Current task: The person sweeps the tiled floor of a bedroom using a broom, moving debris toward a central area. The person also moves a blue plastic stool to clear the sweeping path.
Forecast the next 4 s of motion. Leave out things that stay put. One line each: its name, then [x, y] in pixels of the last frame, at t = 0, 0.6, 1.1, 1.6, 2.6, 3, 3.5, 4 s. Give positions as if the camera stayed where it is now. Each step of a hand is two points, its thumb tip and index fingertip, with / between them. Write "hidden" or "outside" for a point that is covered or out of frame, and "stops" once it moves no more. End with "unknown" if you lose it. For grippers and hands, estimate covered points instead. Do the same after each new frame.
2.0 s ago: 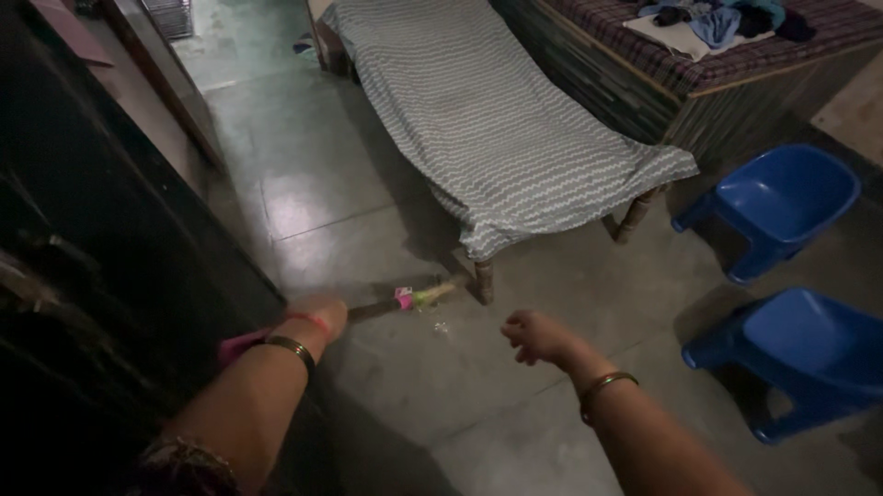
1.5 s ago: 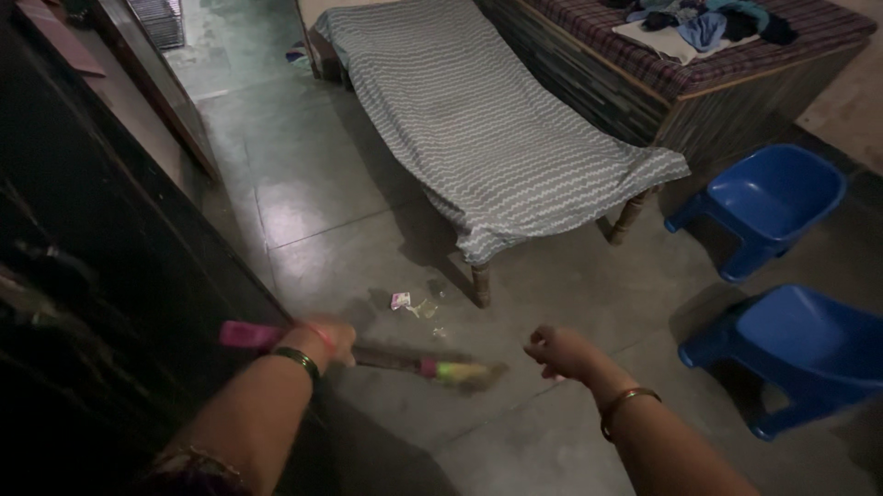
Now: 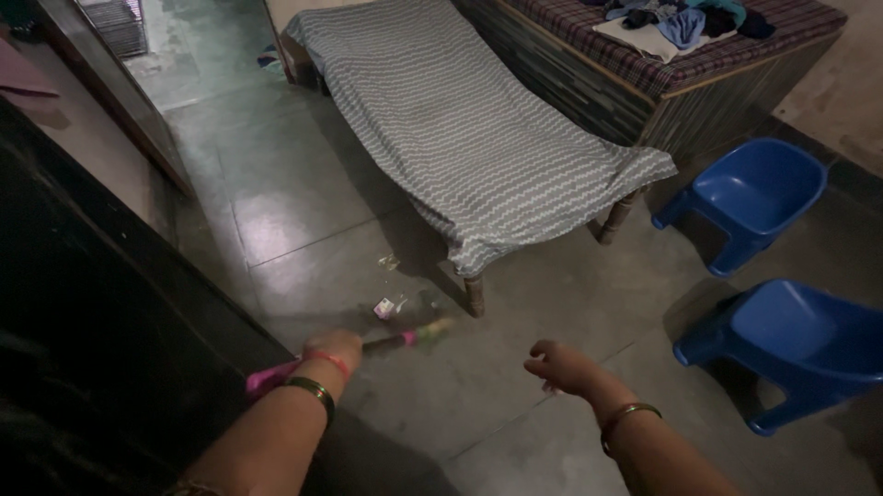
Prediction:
broom with pink handle: [364, 350] [353, 347] [383, 354] [336, 306] [319, 326] [303, 346] [299, 338] [261, 321]
left hand: [347, 352]/[346, 351] [344, 350]/[342, 349] [369, 369]/[364, 351] [323, 308]/[320, 306] [301, 323]/[298, 313] [289, 341]/[287, 331] [284, 317]/[282, 309] [268, 327]/[265, 316]
right hand: [527, 365]/[532, 357] [530, 361]/[537, 356] [522, 356]/[529, 350] [525, 355]/[530, 351] [512, 347]/[516, 342] [510, 346]/[516, 341] [502, 345]/[508, 340] [502, 345]/[507, 341]

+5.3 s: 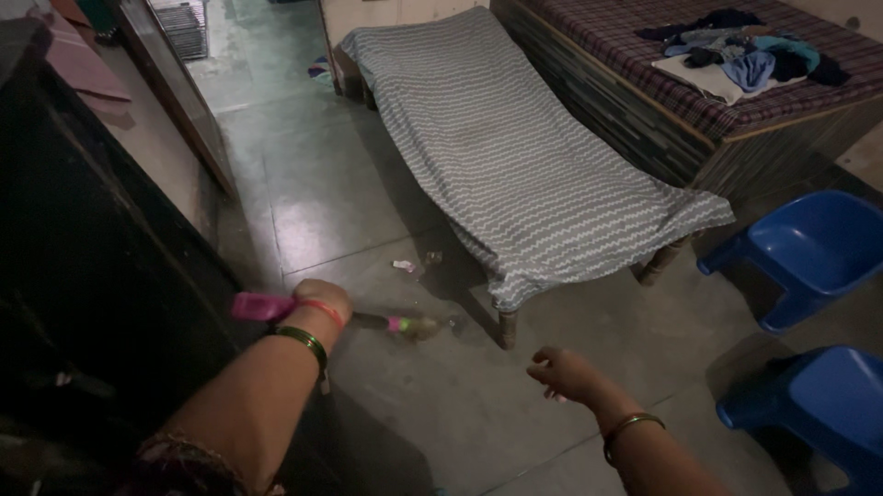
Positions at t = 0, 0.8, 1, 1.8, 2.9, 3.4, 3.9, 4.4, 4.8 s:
broom with pink handle: [352, 317] [357, 317] [377, 324] [370, 315] [382, 334] [341, 324] [358, 345] [331, 312] [328, 354]
left hand: [333, 316]/[330, 310] [341, 317]/[336, 313] [360, 317]/[357, 313] [357, 312]/[353, 309] [369, 331]/[366, 328] [335, 325]/[331, 319] [344, 344]/[336, 331] [314, 311]/[310, 305] [309, 341]/[305, 337]

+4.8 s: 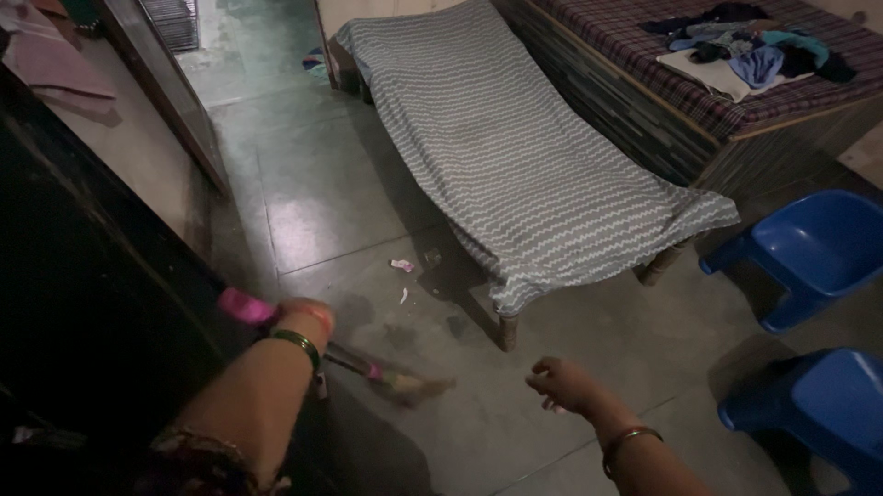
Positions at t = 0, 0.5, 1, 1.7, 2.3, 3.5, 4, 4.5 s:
broom with pink handle: [335, 353] [333, 305] [320, 334] [324, 338] [330, 296] [373, 302] [458, 320] [596, 337]
left hand: [316, 340]/[313, 335] [319, 301]/[316, 297] [315, 322]/[312, 318] [336, 296]/[335, 291] [319, 300]/[318, 295] [357, 297]/[359, 293] [447, 326]/[449, 307] [592, 351]/[599, 349]
right hand: [531, 379]/[537, 375] [532, 376]/[536, 371] [530, 377]/[535, 371] [520, 371]/[526, 366] [528, 378]/[531, 373] [528, 388]/[532, 385] [529, 376]/[540, 366] [599, 317]/[582, 322]

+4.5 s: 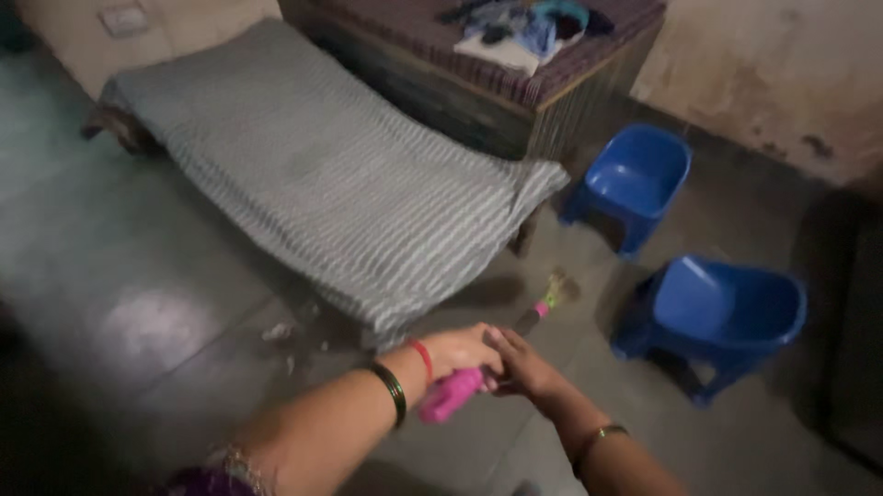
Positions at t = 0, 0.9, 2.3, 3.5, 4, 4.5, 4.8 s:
broom with pink handle: [499, 350] [622, 194] [541, 28] [529, 64] [542, 90] [527, 88] [513, 90]
left hand: [501, 366]/[507, 358] [619, 183]/[606, 165] [552, 7]/[535, 13] [504, 28]/[496, 41] [511, 57]/[508, 72] [488, 56]/[488, 73] [475, 59]/[480, 79]
right hand: [495, 333]/[482, 340] [639, 166]/[624, 176] [544, 45]/[530, 55] [500, 59]/[486, 68] [513, 79]/[501, 89] [491, 81]/[481, 92] [476, 86]/[467, 100]

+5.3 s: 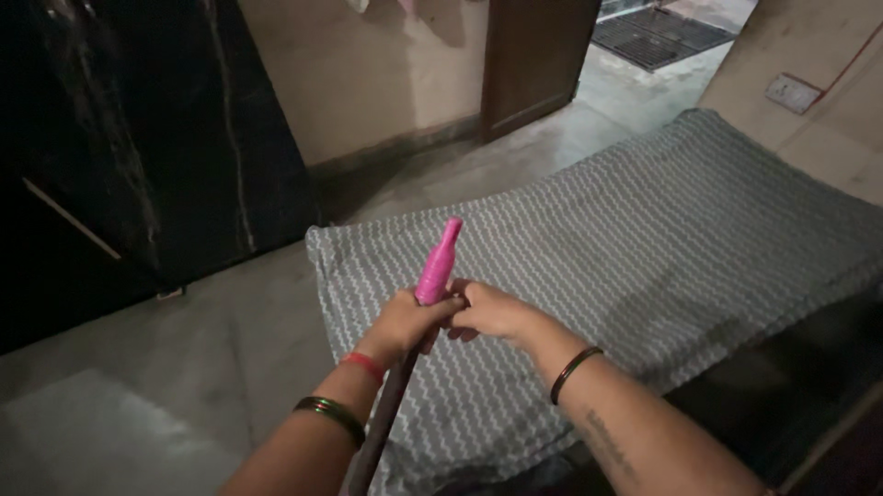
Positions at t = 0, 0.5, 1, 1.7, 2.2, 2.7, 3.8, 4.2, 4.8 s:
broom with pink handle: [402, 369] [499, 290] [562, 238] [649, 186] [696, 180] [744, 156] [767, 139] [782, 131] [766, 138]
left hand: [460, 301]/[451, 316] [543, 236]/[528, 257] [596, 191]/[583, 212] [679, 153]/[664, 168] [723, 146]/[706, 161] [764, 126]/[748, 135] [795, 108]/[776, 120] [812, 104]/[793, 114] [788, 117]/[772, 128]
right hand: [450, 321]/[435, 303] [528, 259]/[515, 251] [582, 215]/[569, 209] [678, 164]/[652, 161] [720, 158]/[703, 159] [777, 127]/[754, 132] [813, 103]/[789, 109] [824, 93]/[816, 101] [808, 110]/[798, 116]

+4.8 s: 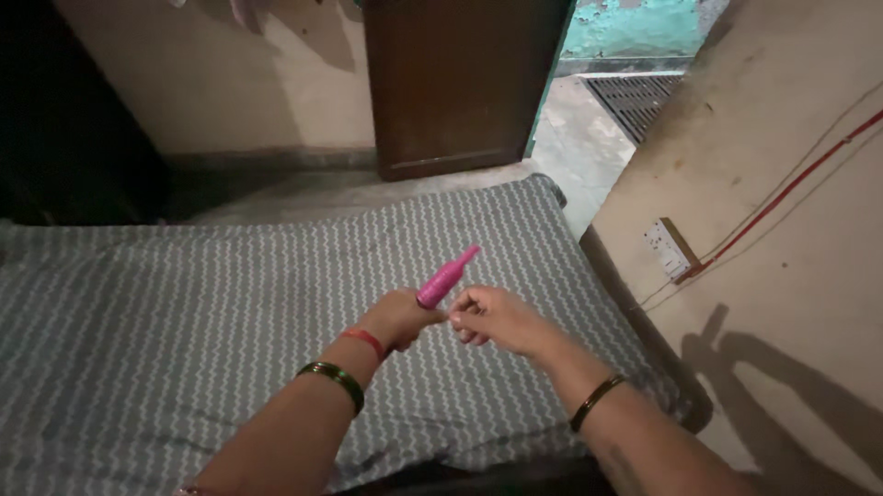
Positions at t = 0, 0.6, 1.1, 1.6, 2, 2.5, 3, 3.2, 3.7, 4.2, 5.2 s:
broom with pink handle: [396, 335] [268, 319] [211, 321] [150, 319] [102, 342] [72, 378] outside outside outside outside outside
left hand: [448, 314]/[429, 321] [328, 289]/[317, 298] [261, 302]/[257, 306] [203, 300]/[195, 303] [161, 322]/[153, 321] [132, 348]/[133, 359] [47, 350]/[55, 357] [18, 362]/[24, 375] [0, 412]/[25, 404] outside outside
right hand: [456, 317]/[457, 318] [320, 286]/[327, 289] [243, 299]/[254, 300] [200, 296]/[213, 296] [156, 303]/[171, 309] [60, 330]/[72, 342] outside outside outside outside outside

